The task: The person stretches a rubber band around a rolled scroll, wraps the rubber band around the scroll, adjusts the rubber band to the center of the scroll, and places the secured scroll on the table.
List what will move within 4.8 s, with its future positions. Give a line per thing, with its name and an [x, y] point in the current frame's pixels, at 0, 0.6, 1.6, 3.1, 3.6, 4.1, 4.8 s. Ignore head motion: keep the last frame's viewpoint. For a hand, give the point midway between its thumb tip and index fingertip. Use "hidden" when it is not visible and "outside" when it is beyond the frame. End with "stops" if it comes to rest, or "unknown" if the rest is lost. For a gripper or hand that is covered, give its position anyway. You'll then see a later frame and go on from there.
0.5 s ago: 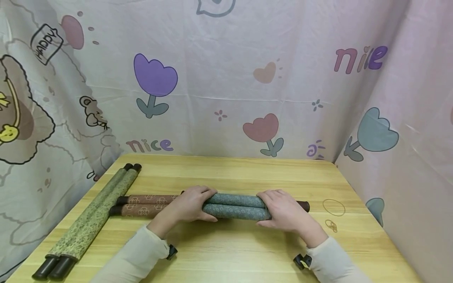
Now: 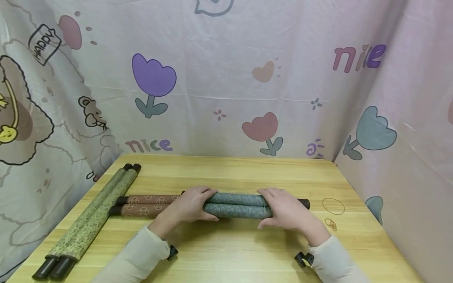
yellow rubber band: [264, 206] [264, 209] [261, 209] [258, 208] [257, 207] [256, 210] [251, 204]

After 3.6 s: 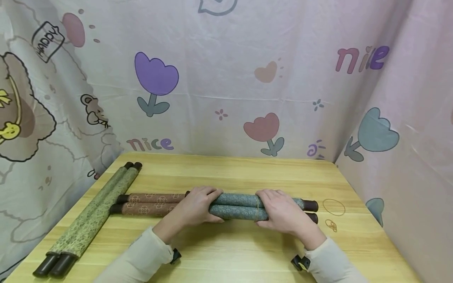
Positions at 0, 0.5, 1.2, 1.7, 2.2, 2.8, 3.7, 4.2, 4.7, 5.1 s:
blue patterned scroll: [251, 207] [253, 209] [250, 204] [245, 200] [237, 199] [233, 196] [235, 178] [235, 171] [235, 170] [233, 175]
yellow rubber band: [258, 207] [257, 210] [252, 204] [246, 199] [238, 198] [234, 195] [236, 178] [236, 170] [236, 170] [234, 174]
left hand: [219, 208] [221, 209] [219, 206] [213, 203] [205, 202] [202, 198] [206, 179] [209, 172] [211, 170] [210, 174]
right hand: [252, 209] [248, 211] [252, 208] [270, 202] [276, 202] [271, 198] [267, 181] [264, 174] [262, 173] [260, 176]

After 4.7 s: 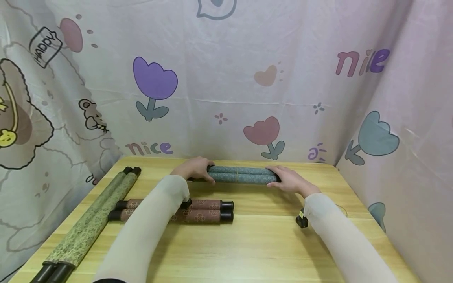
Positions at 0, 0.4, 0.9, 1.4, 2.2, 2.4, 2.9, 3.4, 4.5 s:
blue patterned scroll: [235, 175] [233, 179] [233, 182] stops
yellow rubber band: [342, 211] [342, 211] [342, 211] [342, 211] [342, 211] [342, 211] [342, 211] [342, 211] [333, 216]
left hand: [210, 175] [209, 178] [209, 181] [208, 183] [206, 182] [206, 182] [211, 180] [219, 182] [247, 193]
right hand: [262, 177] [260, 180] [259, 182] [260, 183] [277, 181] [285, 184] [305, 191] [320, 200] [335, 213]

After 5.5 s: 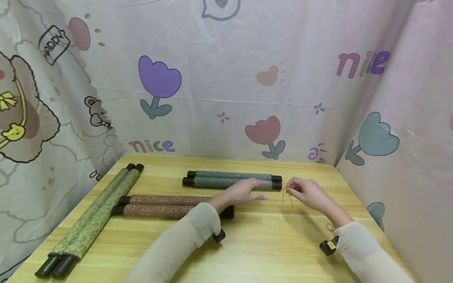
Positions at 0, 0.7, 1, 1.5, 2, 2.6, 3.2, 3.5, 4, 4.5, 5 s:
yellow rubber band: [287, 198] [267, 191] [260, 189] [255, 191] [257, 191] [256, 188] [254, 195] [255, 195] [256, 189] [270, 187] [271, 188]
left hand: [265, 192] [261, 189] [254, 189] [241, 192] [237, 202] [235, 200] [239, 200] [239, 200] [237, 198] [218, 198] [194, 198]
right hand: [284, 192] [265, 186] [263, 186] [261, 197] [268, 186] [272, 182] [260, 190] [261, 188] [265, 188] [269, 187] [271, 187]

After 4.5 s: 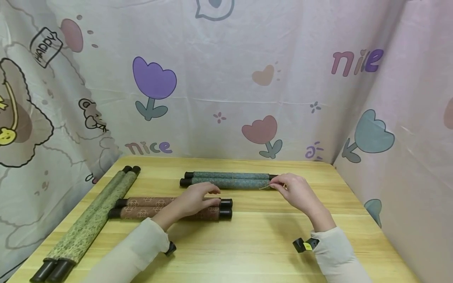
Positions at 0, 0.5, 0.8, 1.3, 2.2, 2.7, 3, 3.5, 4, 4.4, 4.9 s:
reddish-brown patterned scroll: [168, 205] [168, 205] [168, 205] [171, 208] [174, 204] [182, 199] [190, 196] [201, 196] [209, 201] [208, 202] [210, 210]
yellow rubber band: [267, 187] [268, 188] [272, 192] [273, 196] [268, 199] [263, 199] [261, 204] [252, 200] [255, 203] [255, 201] [261, 203]
left hand: [215, 199] [192, 199] [182, 201] [175, 208] [176, 207] [184, 201] [190, 199] [199, 200] [205, 205] [203, 206] [205, 212]
right hand: [266, 187] [269, 186] [269, 187] [270, 194] [264, 197] [259, 197] [256, 200] [251, 197] [254, 190] [256, 188] [254, 182]

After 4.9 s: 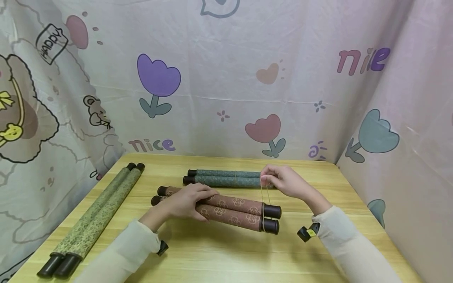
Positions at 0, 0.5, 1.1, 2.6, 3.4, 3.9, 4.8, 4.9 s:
reddish-brown patterned scroll: [215, 208] [216, 212] [206, 191] [214, 184] [216, 177] [216, 176] [211, 187] [210, 188]
yellow rubber band: [265, 202] [265, 210] [262, 191] [271, 172] [266, 161] [260, 159] [258, 171] [258, 173]
left hand: [209, 210] [215, 215] [210, 194] [207, 186] [208, 182] [210, 179] [207, 189] [207, 190]
right hand: [258, 181] [254, 181] [255, 175] [278, 167] [278, 168] [264, 169] [277, 170] [277, 169]

